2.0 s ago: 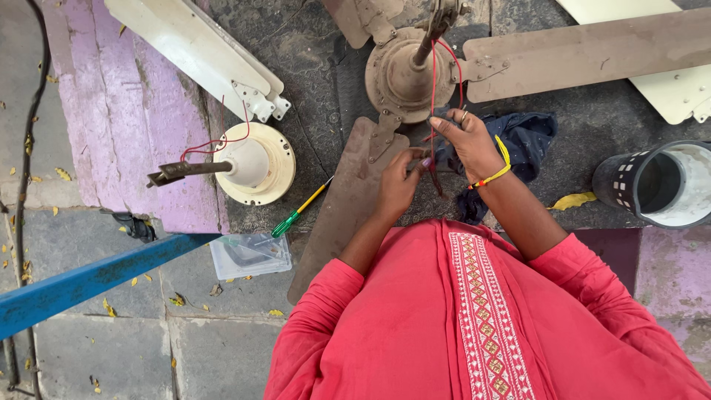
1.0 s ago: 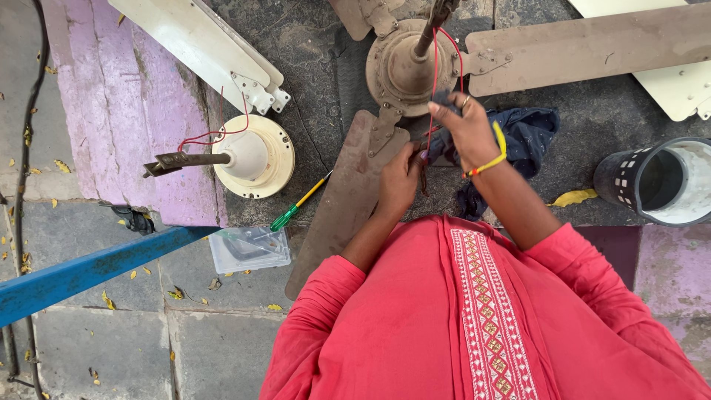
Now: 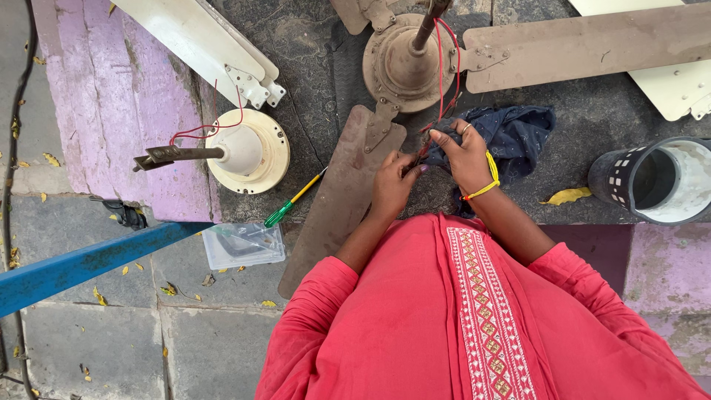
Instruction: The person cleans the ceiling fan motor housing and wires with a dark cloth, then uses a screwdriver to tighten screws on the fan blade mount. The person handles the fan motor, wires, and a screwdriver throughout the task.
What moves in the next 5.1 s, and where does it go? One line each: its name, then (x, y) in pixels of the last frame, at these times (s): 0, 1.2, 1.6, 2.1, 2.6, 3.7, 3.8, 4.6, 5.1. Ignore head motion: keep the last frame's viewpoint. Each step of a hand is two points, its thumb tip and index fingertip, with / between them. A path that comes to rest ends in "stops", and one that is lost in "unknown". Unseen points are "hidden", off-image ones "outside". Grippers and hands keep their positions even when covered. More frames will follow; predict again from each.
red fan wires: (439, 113) (435, 119) (432, 116) (434, 119) (431, 114) (431, 117) (435, 113) (431, 113) (424, 108)
left hand: (425, 168)/(419, 158) (425, 169)/(415, 163) (420, 163)/(420, 163) (420, 166)/(420, 161) (422, 157)/(421, 140) (421, 157)/(429, 151) (423, 158)/(431, 152) (418, 153)/(421, 140) (417, 154)/(419, 145)
right hand: (434, 133)/(438, 130) (429, 142)/(432, 143) (437, 134)/(425, 134) (438, 139)/(428, 138) (445, 146)/(443, 131) (459, 162)/(456, 149) (454, 160)/(452, 150) (475, 157)/(489, 143) (501, 154)/(520, 139)

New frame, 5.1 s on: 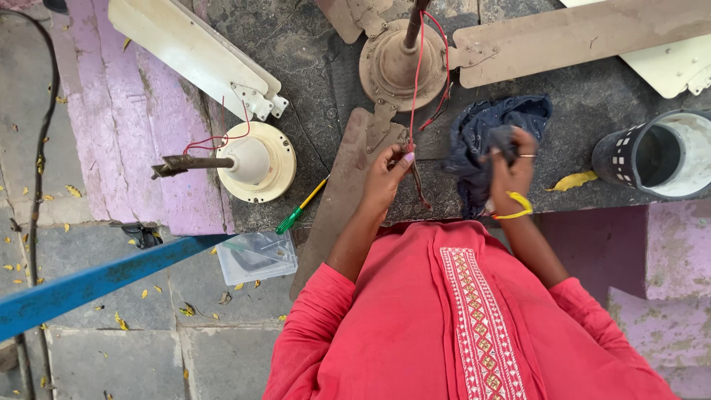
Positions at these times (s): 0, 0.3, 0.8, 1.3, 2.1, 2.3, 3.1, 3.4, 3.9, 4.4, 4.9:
dark blue cloth: (495, 139) (538, 151) (509, 144) (513, 143) (510, 147) (503, 147) (509, 149) (505, 150) (504, 149) (498, 152) (502, 145)
red fan wires: (413, 111) (411, 118) (426, 115) (430, 120) (415, 124) (429, 121) (429, 123) (426, 126) (403, 128) (425, 127) (390, 118)
left hand: (410, 156)/(412, 147) (407, 162)/(408, 157) (426, 166)/(418, 153) (432, 164)/(427, 152) (424, 164)/(422, 153) (433, 166)/(432, 154) (430, 165)/(425, 155) (431, 164)/(426, 155) (408, 163)/(403, 154) (430, 170)/(424, 157) (413, 170)/(411, 166)
right hand: (494, 150)/(511, 133) (664, 172)/(692, 166) (444, 159)/(437, 146) (467, 139)/(463, 150) (475, 159)/(474, 151) (452, 190)/(443, 186) (449, 185)/(465, 164) (447, 185)/(448, 172) (465, 166)/(466, 156) (435, 197)/(436, 197) (451, 199)/(454, 191)

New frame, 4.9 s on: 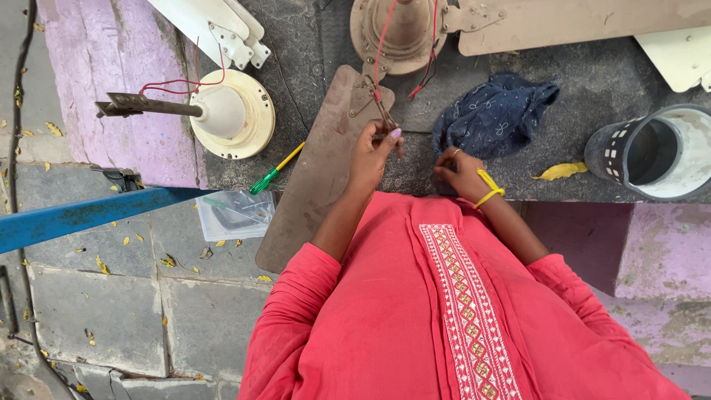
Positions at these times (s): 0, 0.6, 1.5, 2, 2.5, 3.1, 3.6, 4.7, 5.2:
dark blue cloth: (494, 118) (494, 114) outside outside outside outside outside (471, 29) (483, 42)
red fan wires: (377, 76) (439, 5) outside stops
left hand: (397, 136)/(396, 132) (437, 71)/(415, 46) outside outside outside outside outside outside outside
right hand: (436, 171)/(440, 163) (460, 151)/(470, 139) outside outside outside outside outside outside outside/(481, 3)

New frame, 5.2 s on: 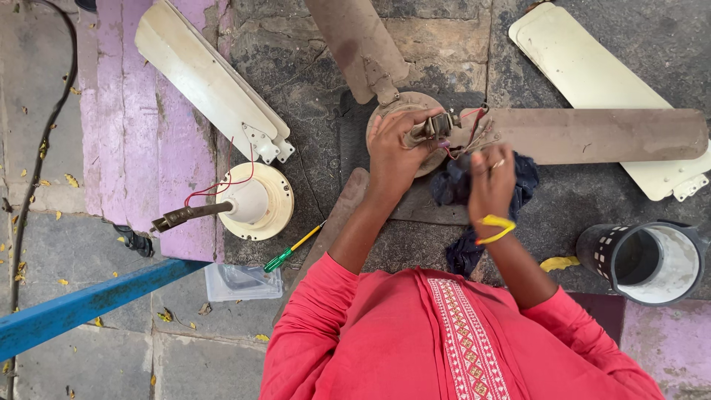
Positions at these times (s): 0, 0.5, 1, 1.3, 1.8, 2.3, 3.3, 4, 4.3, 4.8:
dark blue cloth: (480, 194) (489, 196) (489, 196) (489, 196) (489, 196) (489, 196) (489, 196) (470, 158) (485, 180) (473, 167)
left hand: (445, 143)/(439, 111) (441, 143)/(441, 110) (443, 144)/(437, 105) (426, 130)/(430, 118) (431, 131)/(432, 127) (431, 133)/(431, 129) (432, 132)/(434, 127) (429, 125)/(434, 105) (430, 123)/(438, 100) (430, 122)/(432, 104)
right hand: (476, 149)/(479, 155) (459, 118)/(458, 123) (460, 121)/(461, 119) (458, 123)/(460, 119) (464, 126)/(462, 121) (462, 124)/(461, 125) (462, 125)/(462, 123) (476, 136)/(495, 124) (448, 131)/(446, 137) (476, 118)/(490, 114)

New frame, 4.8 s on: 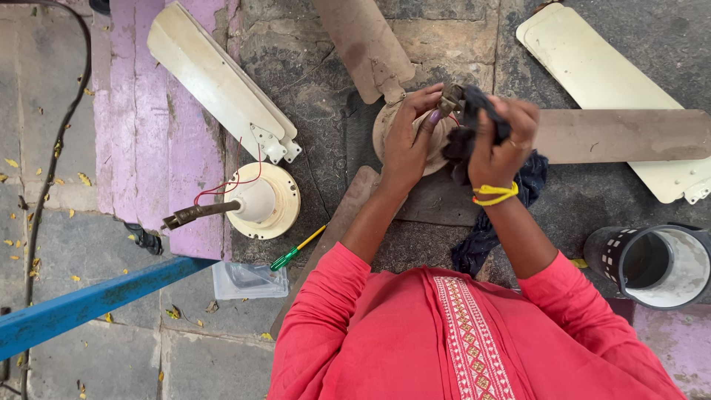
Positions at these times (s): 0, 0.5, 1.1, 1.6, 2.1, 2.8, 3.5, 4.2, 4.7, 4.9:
dark blue cloth: (480, 161) (480, 149) (447, 150) (450, 144) (453, 147) (450, 151) (455, 171) (446, 147) (443, 142) (441, 142)
left hand: (438, 115)/(440, 97) (430, 109)/(430, 89) (407, 93)/(408, 92) (447, 95)/(445, 78) (458, 115)/(447, 100) (430, 117)/(429, 114) (441, 171)/(439, 163) (440, 101)/(434, 94) (433, 94)/(426, 89) (427, 96)/(422, 90)
right hand: (484, 112)/(498, 108) (492, 118)/(499, 108) (452, 127)/(459, 124) (461, 115)/(472, 106) (470, 107)/(474, 95) (466, 118)/(476, 104) (458, 160)/(463, 144) (457, 105)/(469, 104) (455, 105)/(469, 107) (452, 106)/(462, 107)

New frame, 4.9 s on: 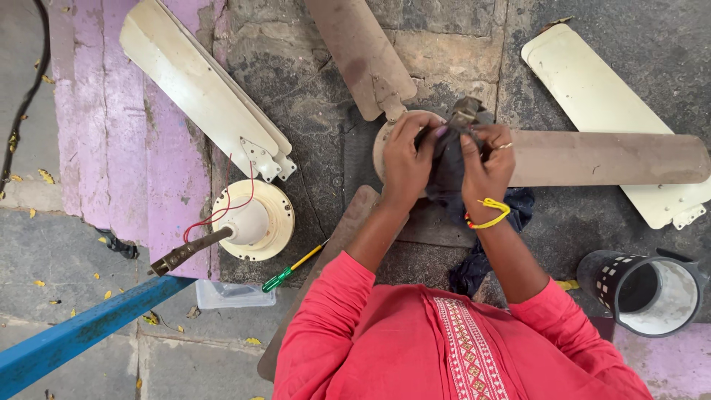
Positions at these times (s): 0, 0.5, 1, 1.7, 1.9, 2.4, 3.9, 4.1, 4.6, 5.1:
dark blue cloth: (451, 172) (452, 168) (457, 170) (465, 190) (465, 196) (466, 209) (512, 209) (519, 209) (521, 212) (492, 195)
left hand: (441, 127)/(436, 121) (443, 134)/(434, 129) (454, 136)/(445, 124) (447, 182)/(456, 176) (445, 178)/(434, 157) (461, 162)/(465, 113) (441, 130)/(448, 104) (439, 132)/(446, 107) (451, 146)/(455, 120) (445, 131)/(457, 109)
right hand: (464, 135)/(475, 136) (467, 136)/(479, 140) (473, 135)/(487, 141) (478, 163)/(489, 169) (490, 180)/(497, 180) (455, 150)/(471, 157) (460, 145)/(476, 147) (457, 160)/(471, 164) (482, 143)/(497, 151) (478, 150)/(489, 139)

